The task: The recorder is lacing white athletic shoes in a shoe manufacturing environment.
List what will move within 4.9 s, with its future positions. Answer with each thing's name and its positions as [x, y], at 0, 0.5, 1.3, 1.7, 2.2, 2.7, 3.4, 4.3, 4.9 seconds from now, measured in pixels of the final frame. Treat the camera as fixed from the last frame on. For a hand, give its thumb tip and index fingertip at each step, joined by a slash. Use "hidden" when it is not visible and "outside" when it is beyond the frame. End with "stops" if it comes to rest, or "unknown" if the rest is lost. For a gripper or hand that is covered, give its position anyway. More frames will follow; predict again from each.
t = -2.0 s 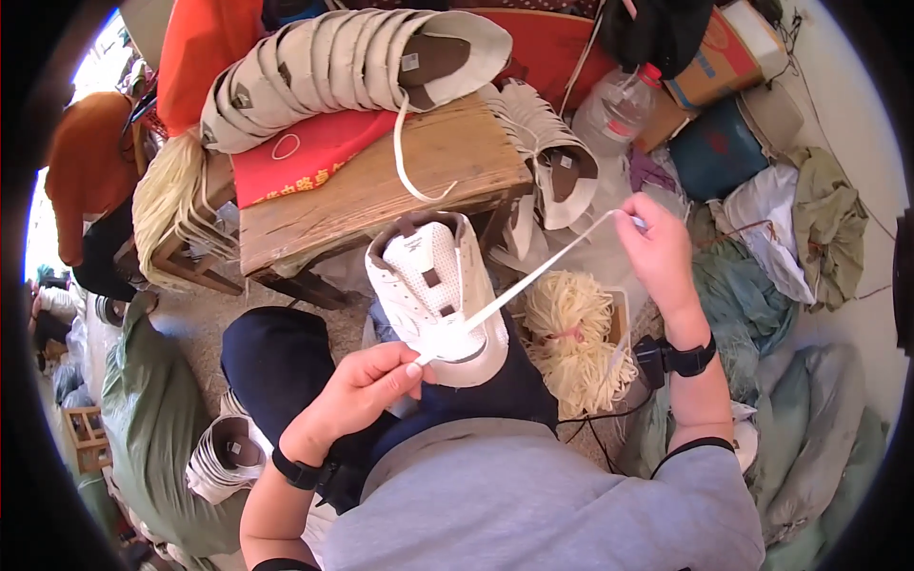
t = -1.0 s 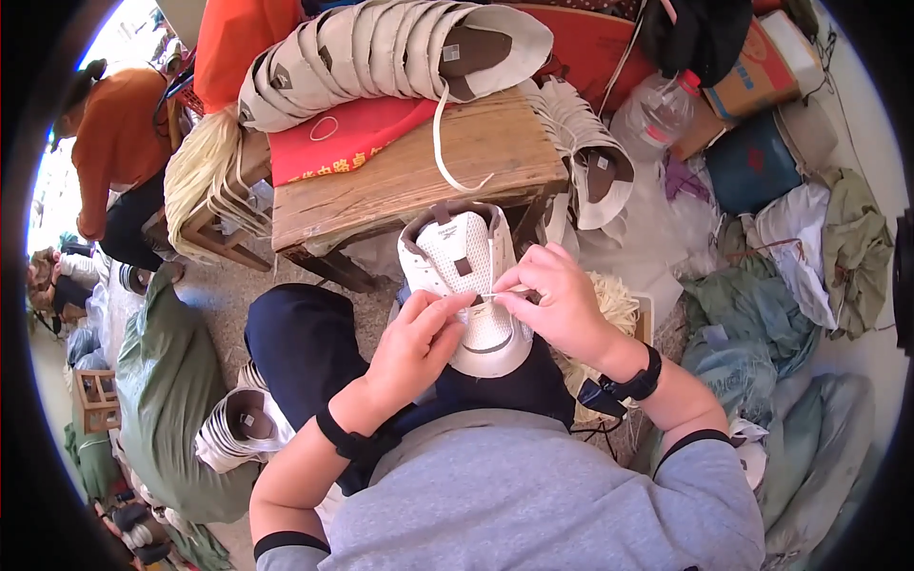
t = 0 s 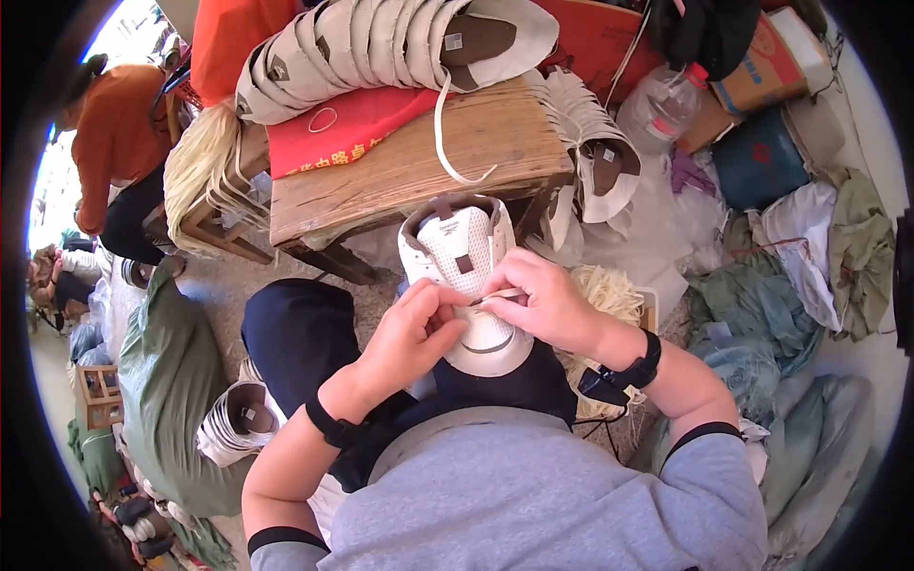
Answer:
flat white shoelace: [483, 300] [477, 300] [459, 304] [469, 300] [471, 297] [471, 298] [469, 302] [468, 301] [476, 300]
left hand: [459, 326]/[466, 305] [463, 318]/[461, 302] [139, 374]/[141, 366] [162, 309]/[171, 293] [399, 303]/[410, 284] [436, 318]/[440, 310] [421, 298]/[433, 287] [444, 308]/[431, 314] [455, 301]/[441, 305]
right hand: [493, 303]/[497, 296] [486, 307]/[487, 293] [594, 292]/[591, 292] [655, 258]/[646, 254] [695, 261]/[691, 259] [532, 274]/[527, 272] [515, 289]/[520, 297] [502, 298]/[516, 291] [516, 299]/[520, 291]

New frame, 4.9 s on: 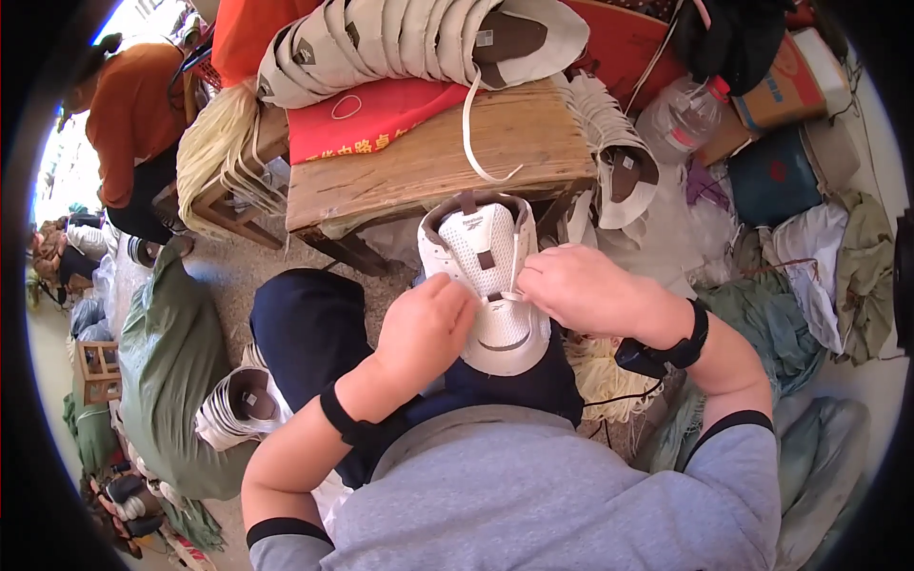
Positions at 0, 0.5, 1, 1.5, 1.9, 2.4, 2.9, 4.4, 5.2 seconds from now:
flat white shoelace: [494, 298] [494, 296] [500, 292] [501, 288] [493, 288] [496, 282] [500, 280] [573, 359] [488, 292]
left hand: [473, 298]/[458, 302] [462, 316]/[464, 291] [475, 289]/[467, 293] [486, 268]/[477, 267] [476, 273]/[474, 264] [479, 287]/[482, 276] [490, 287]/[489, 284] [541, 440]/[561, 444] [464, 317]/[467, 334]
right hand: [533, 301]/[538, 292] [529, 297]/[529, 283] [533, 294]/[519, 277] [531, 290]/[532, 268] [510, 284]/[523, 278] [502, 251]/[508, 260] [515, 248]/[511, 258] outside [528, 323]/[539, 314]

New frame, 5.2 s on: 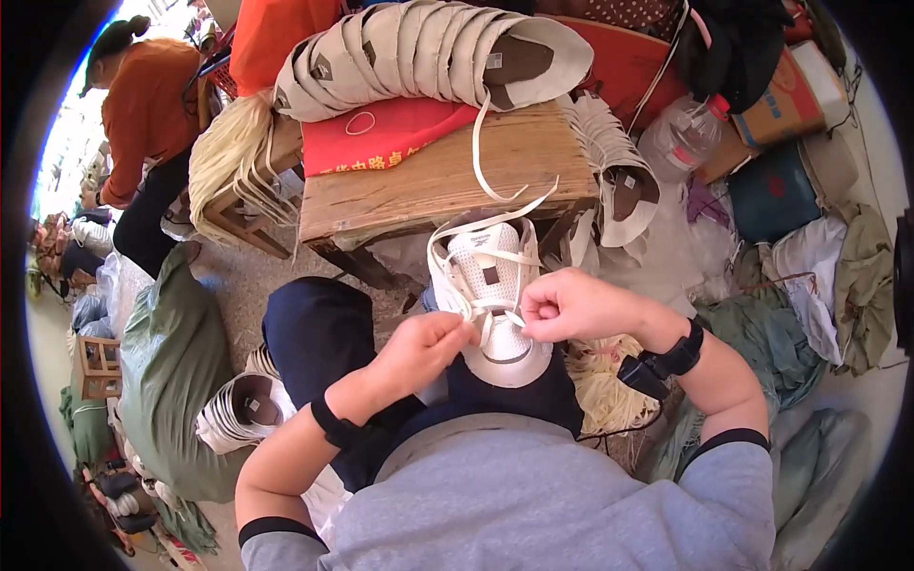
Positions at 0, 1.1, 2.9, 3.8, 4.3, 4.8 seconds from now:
flat white shoelace: [493, 307] [498, 286] [493, 300] stops
left hand: [469, 330]/[471, 347] [436, 262]/[449, 308] [193, 264]/[200, 265] [417, 280]/[430, 287] [460, 305]/[456, 322] [462, 306]/[457, 327]
right hand: [531, 336]/[542, 328] [505, 378]/[501, 356] [689, 185]/[689, 187] [543, 267]/[535, 261] [529, 292]/[529, 302] [534, 294]/[539, 309]

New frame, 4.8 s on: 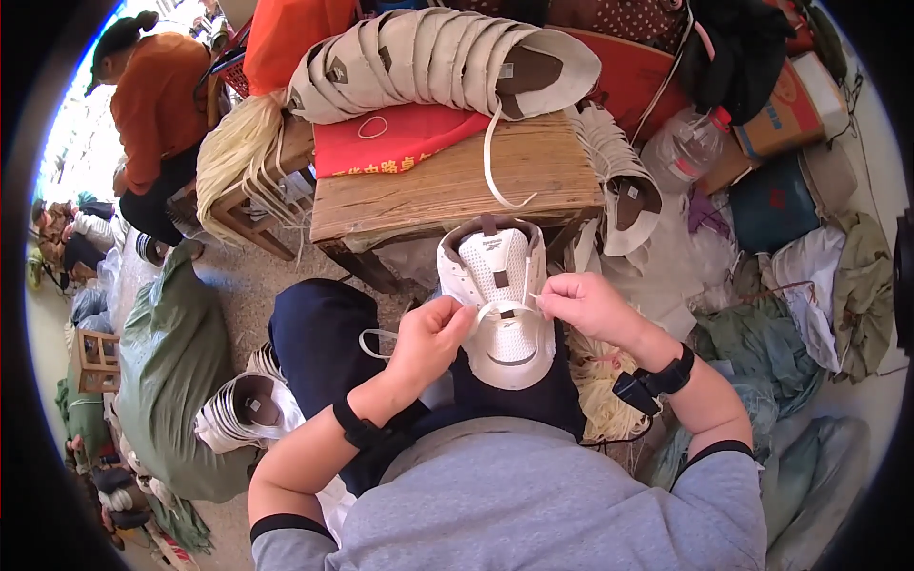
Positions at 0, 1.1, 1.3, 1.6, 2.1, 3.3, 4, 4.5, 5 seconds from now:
white athletic shoe upper: [498, 300] [498, 301] [499, 302] [504, 297] [506, 304] [502, 309] [494, 274] [502, 298] [503, 301]
flat white shoelace: [500, 305] [505, 315] [506, 314] [506, 308] [510, 313] [490, 259] [549, 232] [491, 274] [499, 284]
left hand: [470, 309]/[464, 330] [478, 313]/[474, 340] [481, 315]/[469, 336] [466, 321]/[473, 290] [478, 321]/[475, 308] [483, 259]/[473, 228] [520, 344]/[540, 350] [449, 217]/[452, 296] [473, 196]/[481, 278]
right hand: [540, 299]/[545, 314] [539, 305]/[547, 305] [536, 310]/[545, 309] [535, 289]/[533, 279] [542, 306]/[541, 292] [497, 249]/[486, 242] outside [537, 298]/[526, 284] [517, 295]/[523, 284]

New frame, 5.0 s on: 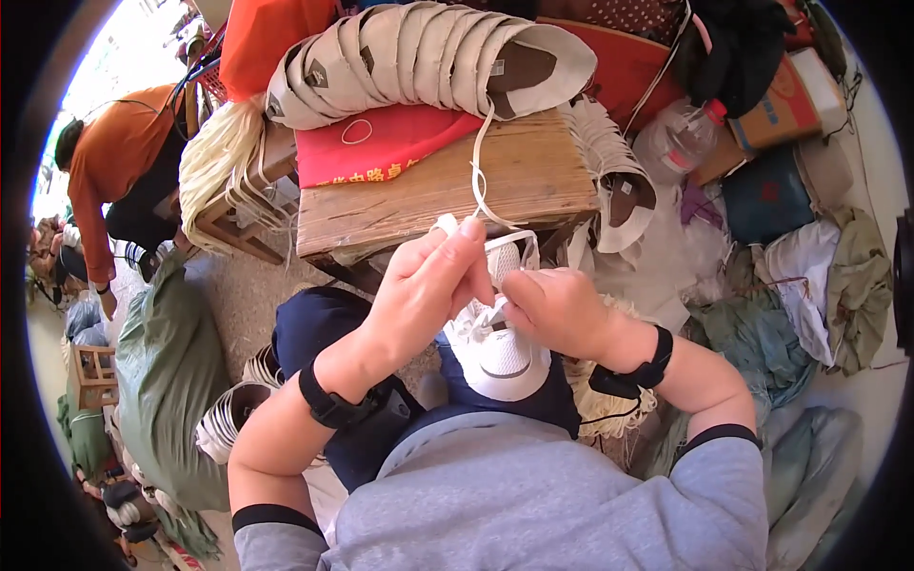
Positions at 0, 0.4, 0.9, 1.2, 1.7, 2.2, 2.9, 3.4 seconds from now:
white athletic shoe upper: [497, 320] [511, 349] [489, 315] stops
flat white shoelace: [493, 303] [487, 246] [478, 269] [469, 291] [493, 299] [492, 306] stops
left hand: [464, 219]/[475, 303] [505, 250]/[475, 368] [404, 172]/[463, 233] [264, 232]/[274, 229] [214, 260]/[226, 246] [165, 277]/[179, 263] [381, 277]/[404, 280] [445, 307]/[457, 330]
right hand: [511, 306]/[516, 296] [517, 310]/[529, 301] [473, 318]/[463, 303] [542, 222]/[534, 239] [616, 196]/[617, 213] [770, 201]/[765, 191] [555, 271]/[545, 266] [534, 293]/[541, 289]

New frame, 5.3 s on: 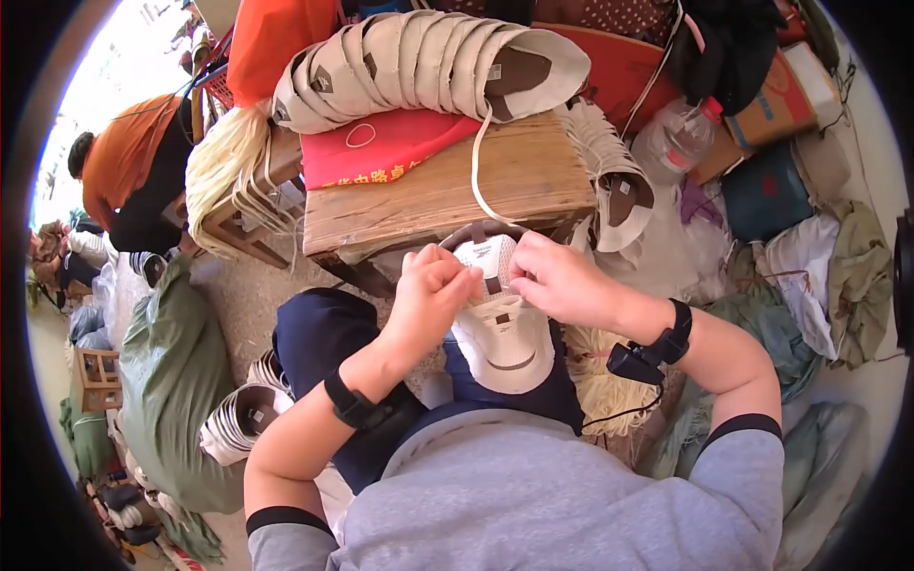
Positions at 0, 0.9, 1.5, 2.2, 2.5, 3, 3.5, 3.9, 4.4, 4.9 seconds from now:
flat white shoelace: [497, 305] [485, 300] [497, 308] [498, 309] [499, 307] [487, 307] [462, 290] [486, 287] [462, 275] [482, 294]
left hand: [473, 278]/[469, 295] [468, 302]/[465, 292] [472, 295]/[473, 289] [473, 300]/[472, 287] [477, 298]/[472, 291] [451, 284]/[443, 279] [437, 295]/[449, 264] [455, 291]/[461, 272] [464, 295]/[466, 289] [462, 298]/[465, 296]
right hand: [513, 284]/[519, 279] [505, 305]/[510, 306] [514, 290]/[515, 278] [509, 283]/[512, 271] [513, 286]/[511, 282] [498, 291]/[492, 277] [435, 241]/[436, 235] [466, 202]/[467, 194] [505, 296]/[507, 281] [513, 298]/[511, 276]

